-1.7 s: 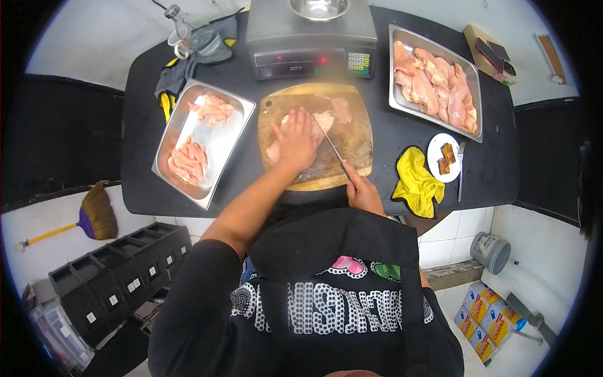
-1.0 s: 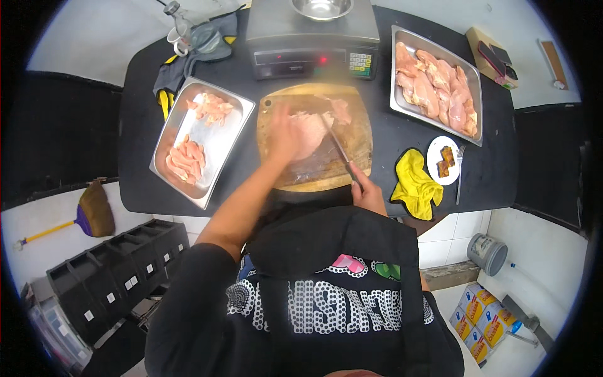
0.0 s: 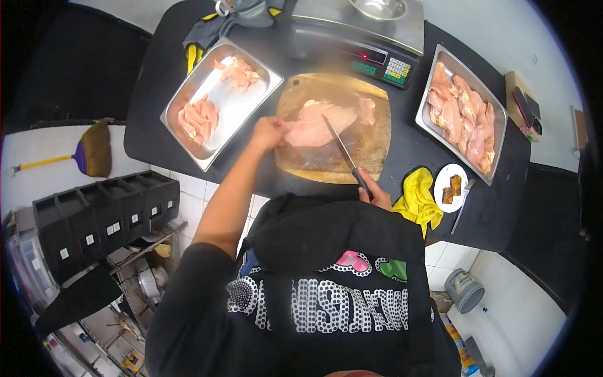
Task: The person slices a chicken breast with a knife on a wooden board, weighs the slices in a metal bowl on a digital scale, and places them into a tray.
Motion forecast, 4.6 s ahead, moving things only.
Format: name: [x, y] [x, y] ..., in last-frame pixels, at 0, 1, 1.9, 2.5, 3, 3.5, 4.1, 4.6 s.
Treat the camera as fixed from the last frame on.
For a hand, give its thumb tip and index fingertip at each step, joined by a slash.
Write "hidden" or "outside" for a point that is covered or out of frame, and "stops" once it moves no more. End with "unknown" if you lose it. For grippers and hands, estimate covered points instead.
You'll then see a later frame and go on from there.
kitchen knife with black handle: [346, 156] [401, 158] [363, 161] [377, 163] [355, 167] [347, 170] [360, 169] [358, 148]
raw chicken breast: [317, 125] [355, 119] [331, 140] [327, 142] [322, 148] [320, 148] [322, 150] [316, 146]
left hand: [289, 127]/[286, 130] [349, 117]/[344, 101] [315, 125]/[305, 111] [313, 132]/[298, 125] [321, 135]/[312, 124] [323, 142]/[324, 136] [329, 137]/[327, 128] [320, 113]/[319, 111]
right hand: [361, 189]/[361, 170] [396, 191]/[402, 172] [373, 193]/[374, 175] [381, 193]/[385, 175] [366, 201]/[368, 182] [358, 204]/[358, 185] [368, 200]/[371, 181] [384, 174]/[379, 156]

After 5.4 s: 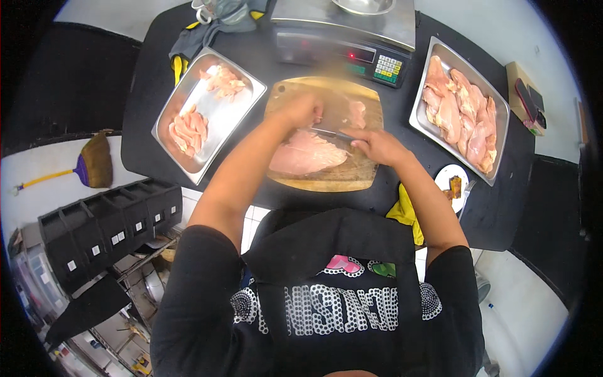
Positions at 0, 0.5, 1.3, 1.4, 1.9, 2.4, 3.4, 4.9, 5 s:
kitchen knife with black handle: [345, 135] [358, 151] [352, 143] [352, 144] [381, 154] [405, 162] [364, 165] [345, 154] [346, 154]
left hand: [315, 121]/[317, 119] [313, 104]/[315, 103] [328, 89]/[327, 84] [302, 59]/[297, 56] [234, 87]/[229, 84] [362, 123]/[366, 111] [294, 125]/[291, 119] [304, 145]/[297, 138] [304, 144]/[296, 137]
right hand: [355, 145]/[345, 131] [387, 170]/[378, 154] [371, 160]/[364, 144] [378, 167]/[372, 150] [394, 184]/[395, 166] [411, 195]/[415, 178] [380, 189]/[379, 173] [368, 176]/[360, 159] [368, 176]/[361, 158]

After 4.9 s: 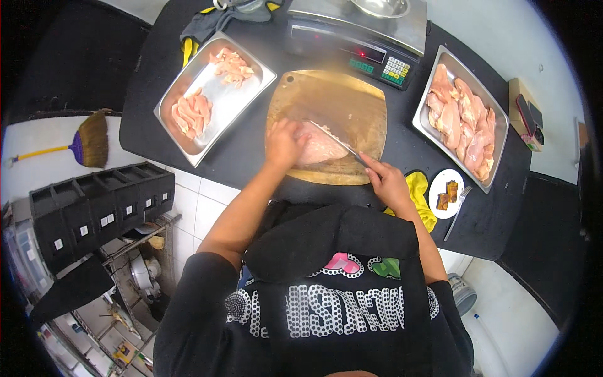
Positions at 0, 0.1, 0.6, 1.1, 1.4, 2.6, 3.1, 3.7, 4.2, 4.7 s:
kitchen knife with black handle: [347, 148] [348, 149] [345, 150] [343, 149] [336, 142] [380, 178] [380, 178] [394, 171] [365, 166] [338, 158]
left hand: [307, 136]/[300, 128] [307, 136]/[300, 128] [311, 138]/[306, 129] [312, 138]/[307, 130] [311, 138]/[307, 130] [317, 130]/[313, 122] [328, 130]/[326, 119] [310, 81]/[306, 79] [272, 98]/[271, 92] [303, 138]/[299, 135]
right hand: [368, 172]/[362, 155] [368, 172]/[362, 154] [367, 175]/[360, 157] [365, 172]/[359, 156] [360, 165]/[352, 149] [404, 208]/[401, 190] [395, 211]/[396, 193] [403, 204]/[406, 188] [382, 199]/[382, 180] [362, 184]/[354, 168]

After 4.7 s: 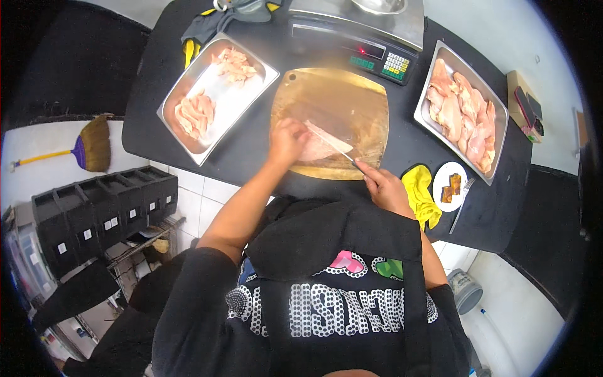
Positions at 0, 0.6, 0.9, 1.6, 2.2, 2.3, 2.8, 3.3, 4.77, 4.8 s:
kitchen knife with black handle: [343, 154] [342, 153] [334, 148] [342, 147] [348, 152] [358, 159] [366, 167] [368, 170] [379, 183] [379, 183]
left hand: [307, 135]/[303, 133] [309, 136]/[303, 132] [309, 135]/[304, 131] [308, 134]/[304, 131] [326, 155]/[328, 149] [326, 156]/[327, 150] [323, 159]/[325, 154] [315, 126]/[318, 119] [329, 136]/[332, 130] [328, 136]/[331, 130]
right hand: [367, 179]/[359, 163] [366, 179]/[358, 162] [360, 174]/[351, 157] [373, 175]/[363, 157] [380, 182]/[372, 165] [389, 190]/[382, 173] [392, 197]/[386, 181] [391, 199]/[386, 184] [402, 213]/[398, 197] [402, 213]/[398, 197]

